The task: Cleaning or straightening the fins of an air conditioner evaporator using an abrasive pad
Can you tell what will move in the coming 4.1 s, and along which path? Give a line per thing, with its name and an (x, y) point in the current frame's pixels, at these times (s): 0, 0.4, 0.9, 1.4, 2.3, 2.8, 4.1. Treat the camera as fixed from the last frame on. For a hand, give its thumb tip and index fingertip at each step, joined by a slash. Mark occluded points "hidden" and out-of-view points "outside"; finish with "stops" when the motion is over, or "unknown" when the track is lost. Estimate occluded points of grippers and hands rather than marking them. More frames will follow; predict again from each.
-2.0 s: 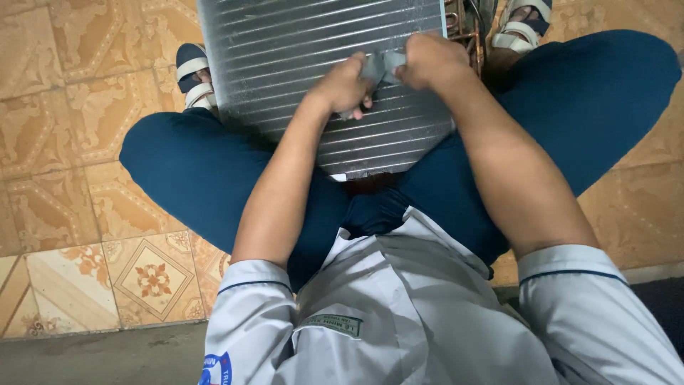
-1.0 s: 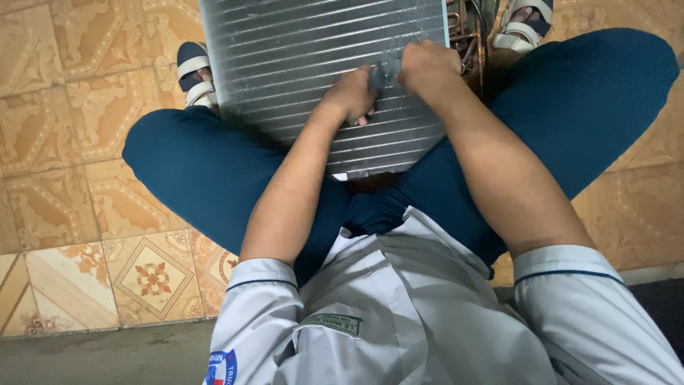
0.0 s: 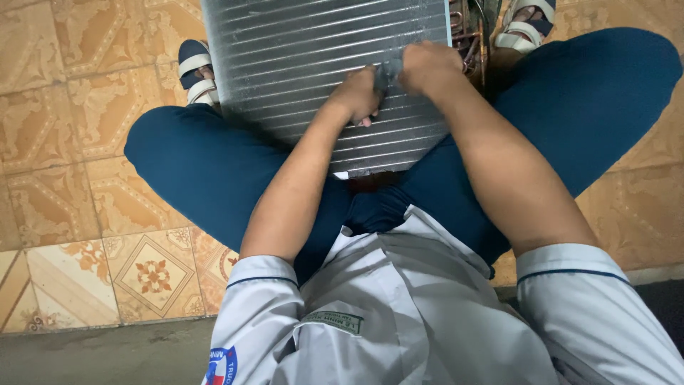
small flat grey pad: (381, 79) (360, 50) (366, 56) (374, 59) (376, 59) (369, 47) (379, 65)
small flat grey pad: (393, 66) (397, 34) (389, 48) (394, 49) (392, 52) (395, 47) (407, 54)
left hand: (371, 95)/(380, 84) (358, 69)/(355, 44) (361, 72)/(362, 61) (365, 74)/(368, 60) (368, 75)/(376, 67) (358, 62)/(358, 39) (372, 77)/(376, 63)
right hand: (408, 82)/(420, 78) (403, 42)/(420, 43) (405, 63)/(407, 61) (414, 59)/(418, 56) (406, 61)/(408, 51) (407, 62)/(415, 57) (425, 58)/(431, 55)

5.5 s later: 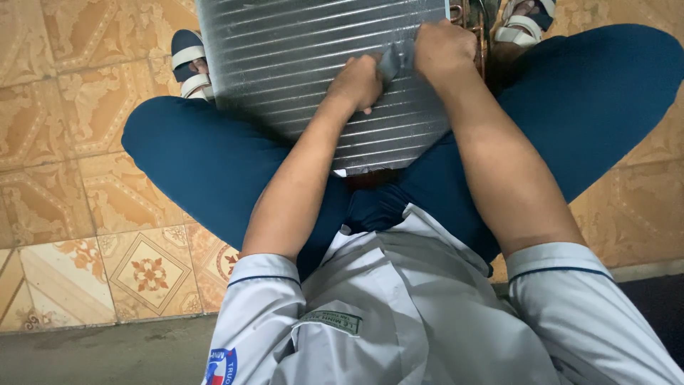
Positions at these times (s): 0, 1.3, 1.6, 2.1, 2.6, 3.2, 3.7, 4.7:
left hand: (373, 80)/(384, 67) (378, 77)/(388, 70) (375, 77)/(386, 72) (376, 69)/(385, 53) (380, 78)/(388, 61) (385, 82)/(394, 62) (389, 81)/(396, 66) (385, 83)/(393, 68)

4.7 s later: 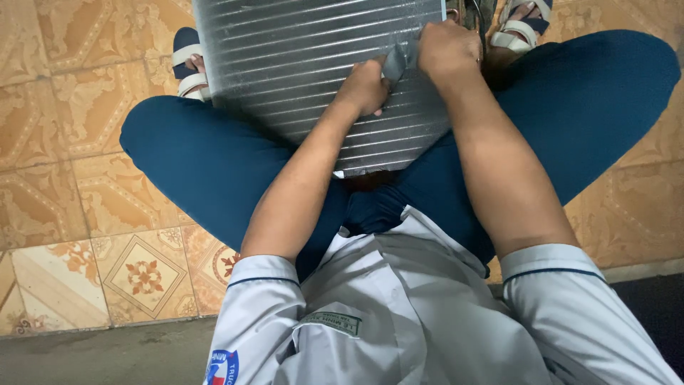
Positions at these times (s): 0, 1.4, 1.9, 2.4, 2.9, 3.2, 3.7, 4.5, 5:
small flat grey pad: (394, 64) (371, 97) (385, 106) (387, 95) (387, 92) (389, 96) (389, 93) (352, 73) (357, 76)
small flat grey pad: (413, 53) (402, 82) (419, 92) (403, 86) (405, 86) (405, 88) (405, 87) (405, 72) (384, 72)
left hand: (383, 84)/(391, 69) (340, 116)/(358, 89) (368, 117)/(378, 104) (371, 108)/(379, 107) (377, 103)/(387, 83) (382, 108)/(385, 108) (383, 105)/(388, 94) (336, 85)/(338, 75) (340, 86)/(345, 75)
right hand: (439, 50)/(439, 47) (435, 94)/(404, 70) (431, 96)/(440, 83) (414, 91)/(430, 88) (429, 91)/(434, 86) (421, 93)/(431, 86) (435, 89)/(434, 86) (422, 80)/(425, 79) (393, 77)/(393, 62)

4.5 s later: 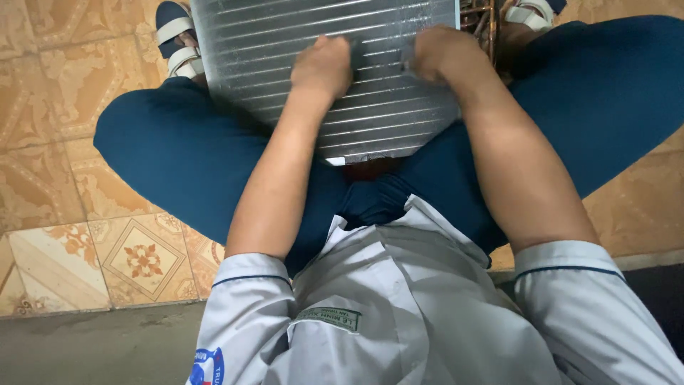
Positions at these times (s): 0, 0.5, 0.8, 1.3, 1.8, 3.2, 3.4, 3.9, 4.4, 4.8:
small flat grey pad: (354, 59) (359, 62) (365, 64) (368, 67) (369, 67) (326, 75) (332, 73) (340, 77) (342, 77) (317, 58)
small flat grey pad: (409, 58) (387, 57) (386, 58) (387, 62) (386, 66) (366, 70) (364, 71) (360, 74) (358, 74) (359, 38)
left hand: (337, 72)/(339, 60) (342, 73)/(346, 60) (347, 75)/(353, 64) (347, 77)/(350, 70) (349, 78)/(351, 74) (309, 96)/(321, 72) (316, 96)/(328, 65) (322, 98)/(326, 85) (323, 102)/(330, 102) (301, 76)/(311, 52)
right hand: (427, 67)/(430, 65) (396, 63)/(397, 47) (400, 68)/(404, 56) (404, 70)/(405, 64) (401, 77)/(408, 69) (379, 85)/(374, 54) (378, 84)/(372, 63) (374, 83)/(371, 67) (371, 85)/(368, 77) (378, 53)/(369, 28)

